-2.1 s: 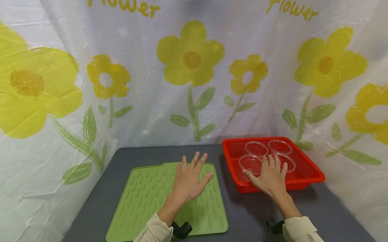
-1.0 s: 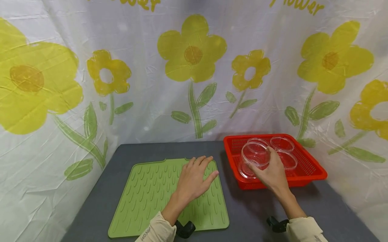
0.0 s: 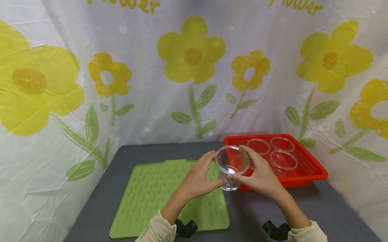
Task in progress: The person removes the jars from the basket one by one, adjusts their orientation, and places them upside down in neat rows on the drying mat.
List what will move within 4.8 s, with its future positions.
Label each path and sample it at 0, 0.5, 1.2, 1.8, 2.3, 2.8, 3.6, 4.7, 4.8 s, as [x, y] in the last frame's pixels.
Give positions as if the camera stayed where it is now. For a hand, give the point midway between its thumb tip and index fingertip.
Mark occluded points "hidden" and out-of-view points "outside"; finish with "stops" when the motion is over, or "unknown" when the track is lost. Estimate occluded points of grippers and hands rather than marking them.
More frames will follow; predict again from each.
clear plastic jar: [232, 167] [224, 170] [217, 164] [217, 166] [215, 170] [215, 172] stops
left hand: [220, 166] [218, 167] [207, 159] [204, 157] [212, 162] [210, 163] [198, 164] [215, 179] [215, 179]
right hand: [230, 160] [223, 163] [219, 166] [218, 168] [215, 173] [215, 174] [220, 172] [216, 173] [216, 173]

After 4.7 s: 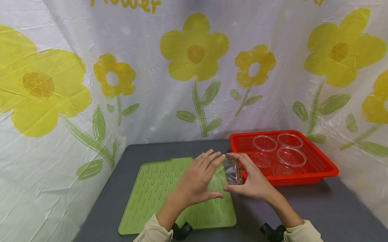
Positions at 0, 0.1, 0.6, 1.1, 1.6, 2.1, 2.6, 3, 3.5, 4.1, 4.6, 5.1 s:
clear plastic jar: [222, 171] [222, 171] [220, 171] [211, 165] [209, 163] [204, 165] [199, 165] [190, 165] [180, 166] [161, 170] [154, 170] [153, 170]
left hand: [220, 177] [220, 177] [218, 175] [205, 166] [202, 165] [187, 162] [157, 165] [144, 176] [148, 187] [144, 186] stops
right hand: [221, 171] [221, 171] [218, 168] [218, 160] [212, 159] [205, 157] [200, 157] [191, 157] [180, 158] [161, 162] [153, 162] [153, 161]

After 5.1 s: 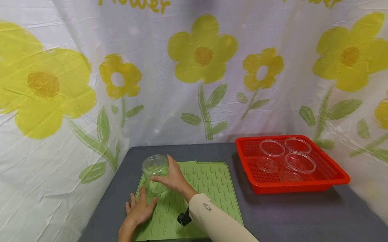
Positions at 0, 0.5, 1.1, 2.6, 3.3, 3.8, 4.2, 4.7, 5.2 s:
clear plastic jar: [296, 169] [296, 169] [296, 169] [296, 169] [296, 169] [296, 168] [296, 168] [299, 163] [294, 156]
left hand: [147, 192] [147, 191] [148, 192] [147, 192] [148, 192] [148, 193] [147, 193] [138, 189] [130, 162]
right hand: [157, 164] [164, 164] [200, 158] [274, 160] [299, 159] [296, 163] [296, 163] [298, 156] [291, 148]

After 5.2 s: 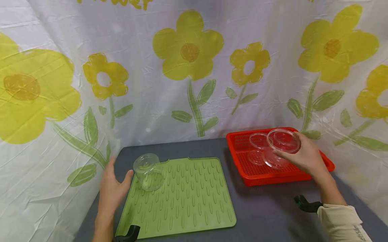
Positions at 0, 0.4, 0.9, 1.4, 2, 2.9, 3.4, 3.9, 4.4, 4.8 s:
clear plastic jar: [281, 149] [268, 145] [243, 149] [222, 157] [219, 159] [217, 161] [217, 163] [215, 168] stops
left hand: [120, 163] [159, 156] [197, 157] [211, 157] [211, 156] [205, 158] [204, 154] [214, 159] [213, 164] [205, 161]
right hand: [278, 141] [268, 138] [241, 142] [219, 151] [217, 152] [215, 161] [216, 163] [213, 169] [211, 171] [217, 170]

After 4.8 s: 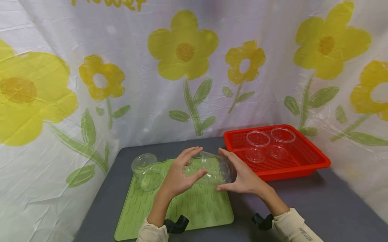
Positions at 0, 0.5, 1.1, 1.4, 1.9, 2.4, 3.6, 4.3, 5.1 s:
clear plastic jar: [210, 169] [208, 168] [207, 168] [207, 169] [206, 171] [206, 171] [192, 169] [186, 167] [180, 168]
left hand: [201, 159] [189, 159] [188, 159] [197, 163] [208, 174] [205, 172] [162, 172] [135, 193] unknown
right hand: [213, 168] [217, 164] [216, 164] [216, 165] [212, 167] [210, 165] [194, 162] [186, 158] [179, 160]

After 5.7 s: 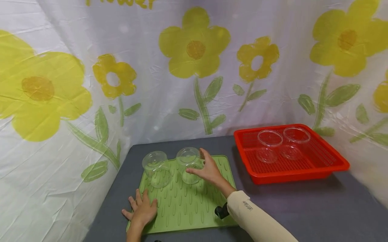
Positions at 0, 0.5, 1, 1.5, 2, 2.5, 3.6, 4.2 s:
right hand: [190, 158] [206, 148] [229, 140] [248, 137] [256, 135] [267, 131] [269, 137] [269, 139]

